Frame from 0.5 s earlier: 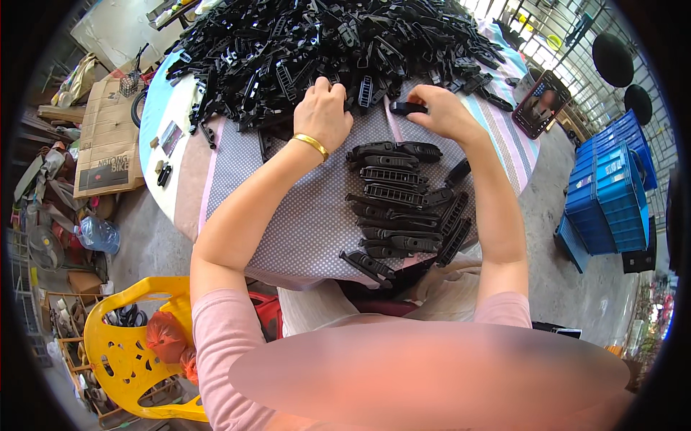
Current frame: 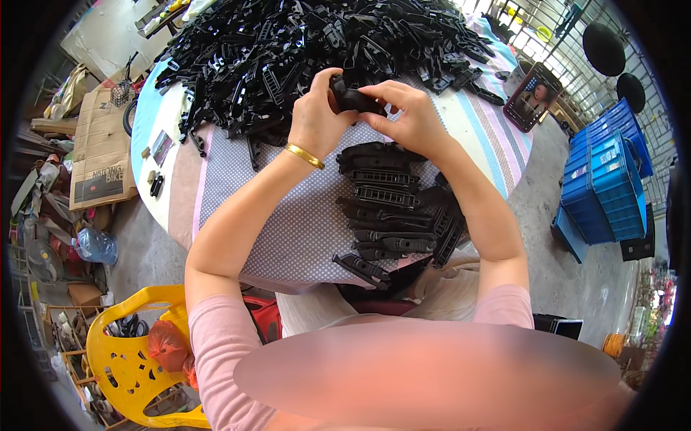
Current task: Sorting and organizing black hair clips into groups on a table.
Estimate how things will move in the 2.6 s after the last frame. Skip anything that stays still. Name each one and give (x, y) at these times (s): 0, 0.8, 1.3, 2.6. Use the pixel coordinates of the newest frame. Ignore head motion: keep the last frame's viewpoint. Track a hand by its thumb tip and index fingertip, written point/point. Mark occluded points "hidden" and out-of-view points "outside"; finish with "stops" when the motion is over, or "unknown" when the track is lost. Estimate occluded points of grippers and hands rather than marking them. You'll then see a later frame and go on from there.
black hair clip: (358, 100) (365, 93) (365, 94) (370, 136)
left hand: (351, 114)/(338, 74) (354, 99)/(353, 80) (358, 106)/(355, 86) (331, 103)/(333, 95)
right hand: (365, 120)/(363, 93) (372, 109)/(370, 82) (368, 111)/(372, 75) (376, 115)/(369, 100)

